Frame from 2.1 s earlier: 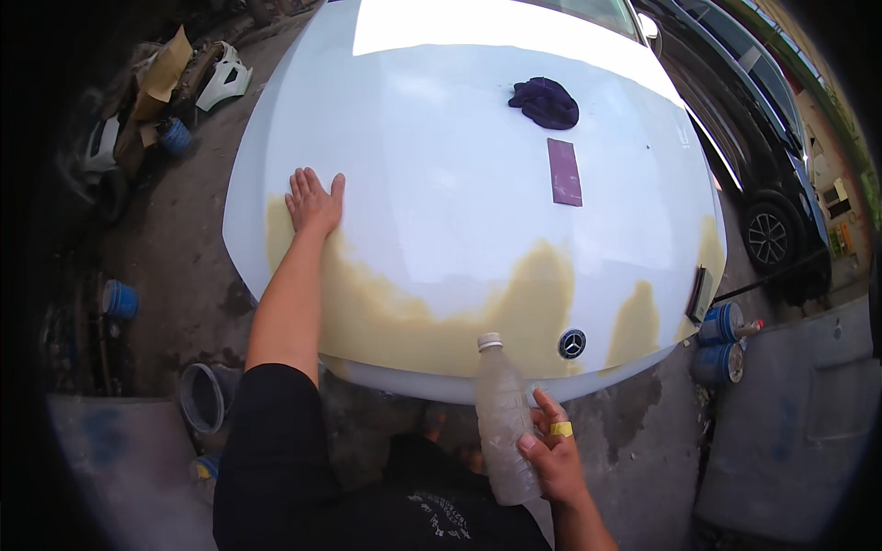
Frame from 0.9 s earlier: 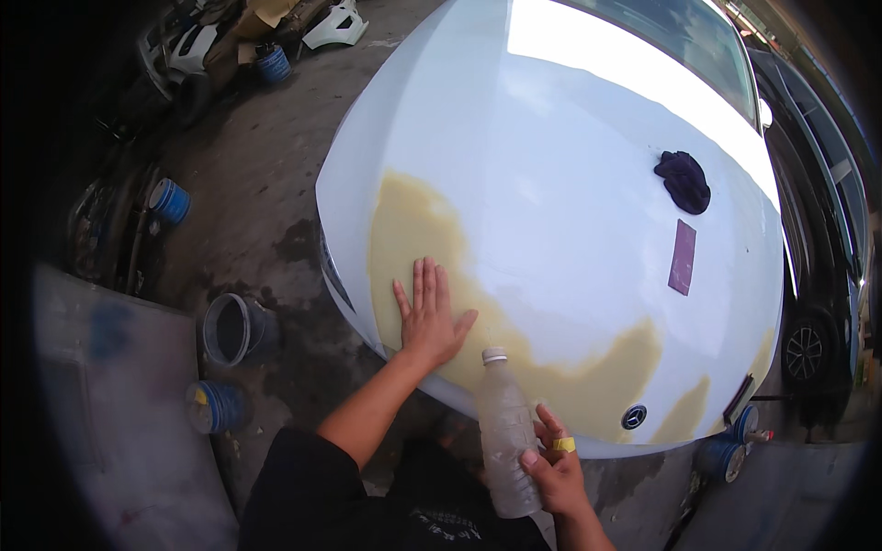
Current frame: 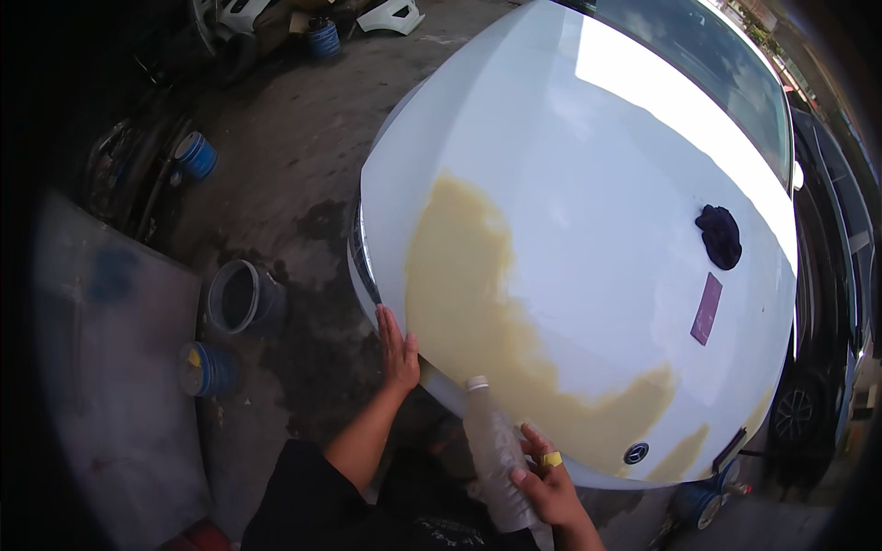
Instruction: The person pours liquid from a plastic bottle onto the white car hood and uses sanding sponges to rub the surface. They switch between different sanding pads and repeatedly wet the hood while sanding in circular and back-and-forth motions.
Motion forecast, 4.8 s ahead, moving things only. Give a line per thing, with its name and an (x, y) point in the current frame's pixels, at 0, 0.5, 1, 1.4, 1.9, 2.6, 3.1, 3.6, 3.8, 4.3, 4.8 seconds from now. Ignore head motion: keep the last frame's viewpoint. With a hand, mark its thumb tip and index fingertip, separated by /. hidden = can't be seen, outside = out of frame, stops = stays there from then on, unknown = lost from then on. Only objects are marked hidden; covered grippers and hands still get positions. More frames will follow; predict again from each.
translucent plastic bottle with white cap: (496, 459) (517, 473) (541, 498) (536, 514) (555, 544) (541, 534) (561, 541) (558, 534) (563, 532) (601, 550) outside
left hand: (411, 334)/(386, 306) (463, 212)/(437, 176) (537, 411)/(543, 368) (432, 296)/(413, 254) (550, 385)/(562, 338) (480, 362)/(475, 313) (596, 461)/(616, 420) (485, 396)/(496, 353) (397, 328)/(394, 290) (503, 361)/(515, 373) (658, 509)/(669, 497)
right hand: (512, 474)/(525, 432) (529, 492)/(548, 447) (555, 517)/(569, 476) (547, 534)/(566, 494) outside/(583, 526) (553, 550)/(570, 514) outside/(589, 525) outside/(589, 517) (576, 550)/(593, 515) outside/(625, 532) outside

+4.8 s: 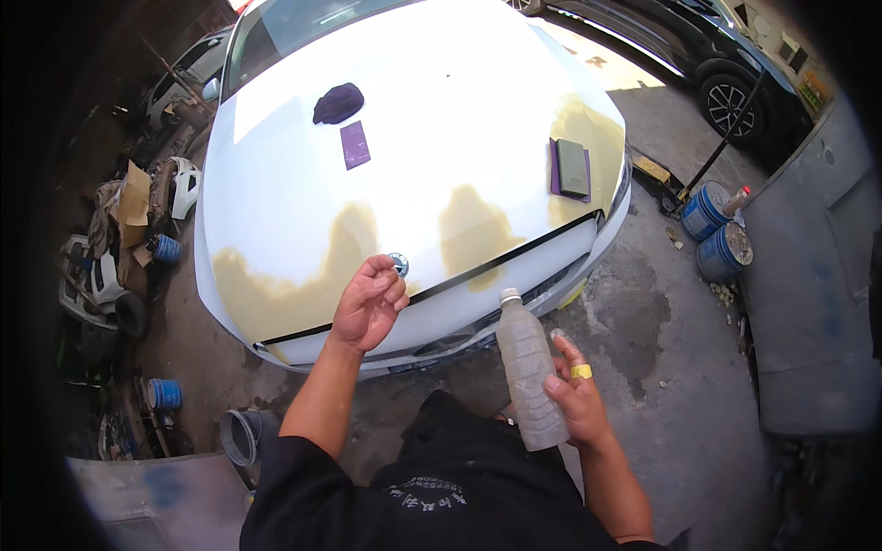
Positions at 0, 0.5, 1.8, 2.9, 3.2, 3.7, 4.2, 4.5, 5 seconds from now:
translucent plastic bottle with white cap: (531, 373) (636, 353) (753, 321) (422, 127) (423, 125) (436, 125) (449, 121) (403, 119) (407, 121)
grey sanding sponge with purple sandpaper: (571, 169) (571, 169) (571, 169) (571, 167) (573, 170) (580, 164) (607, 181) (610, 197) (613, 193)
left hand: (381, 282)/(387, 263) (560, 274)/(563, 259) (728, 326)/(714, 323) (411, 129)/(413, 142) (417, 131)/(413, 141) (429, 132)/(427, 141) (454, 133)/(431, 136) (412, 118)/(373, 128) (408, 120)/(364, 113)
right hand: (546, 381)/(555, 340) (645, 369)/(649, 342) (726, 349)/(752, 334) (545, 187)/(584, 161) (557, 188)/(589, 164) (578, 171)/(595, 157) (611, 189)/(617, 168) (616, 202)/(622, 185) (619, 199)/(620, 179)

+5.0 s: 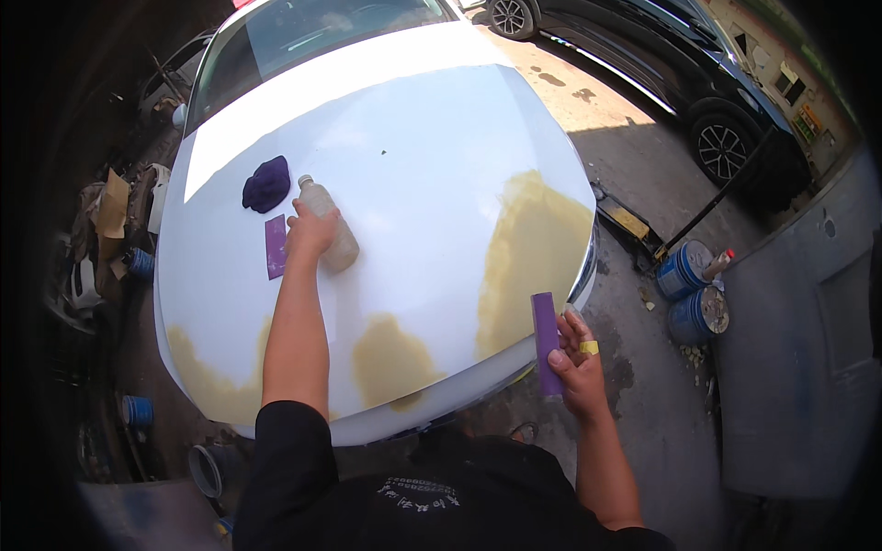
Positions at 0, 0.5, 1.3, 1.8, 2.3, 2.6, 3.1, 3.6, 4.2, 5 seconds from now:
translucent plastic bottle with white cap: (328, 225) (331, 237) (338, 240) stops
grey sanding sponge with purple sandpaper: (547, 344) (573, 344) (525, 344) (525, 350) (527, 351) (529, 351) (533, 350) (524, 353) (526, 343) (531, 347)
left hand: (336, 213)/(292, 201) (352, 232)/(311, 215) (510, 342)/(516, 322) (483, 336)/(518, 323) (484, 334)/(522, 323) (486, 337)/(526, 324) (519, 353)/(530, 326) (512, 347)/(519, 325) (511, 334)/(521, 314) (488, 327)/(523, 316)
right hand: (552, 355)/(566, 312) (578, 353)/(569, 307) (518, 378)/(545, 341) (512, 380)/(547, 341) (512, 382)/(548, 343) (514, 381)/(547, 344) (520, 377)/(549, 340) (537, 358)/(563, 313) (517, 373)/(547, 330) (509, 379)/(541, 342)

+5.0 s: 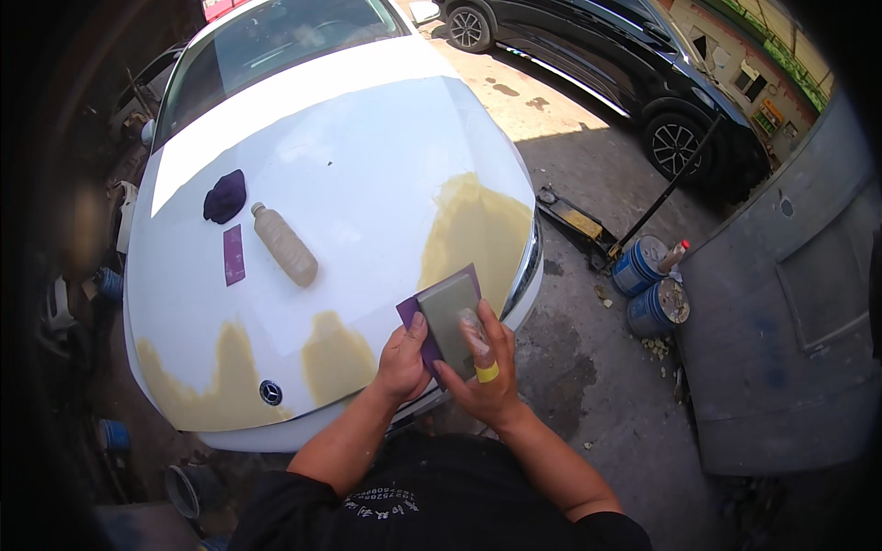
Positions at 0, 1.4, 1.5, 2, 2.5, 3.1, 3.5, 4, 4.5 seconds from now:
grey sanding sponge with purple sandpaper: (446, 321) (436, 318) (438, 325) (445, 317) (438, 321) (484, 337) (492, 343) (469, 353) (474, 377)
left hand: (416, 313)/(451, 302) (432, 331)/(440, 305) (432, 334)/(441, 308) (445, 328)/(453, 317) (439, 330)/(445, 329) (434, 324)/(439, 325) (358, 292)/(356, 285) (272, 250)/(269, 235) (275, 237)/(293, 196)
right hand: (441, 363)/(464, 321) (444, 353)/(469, 303) (458, 340)/(486, 290) (455, 339)/(473, 296) (446, 348)/(437, 318) (472, 360)/(495, 317) (474, 377)/(487, 336) (471, 371)/(490, 331) (466, 387)/(494, 365)

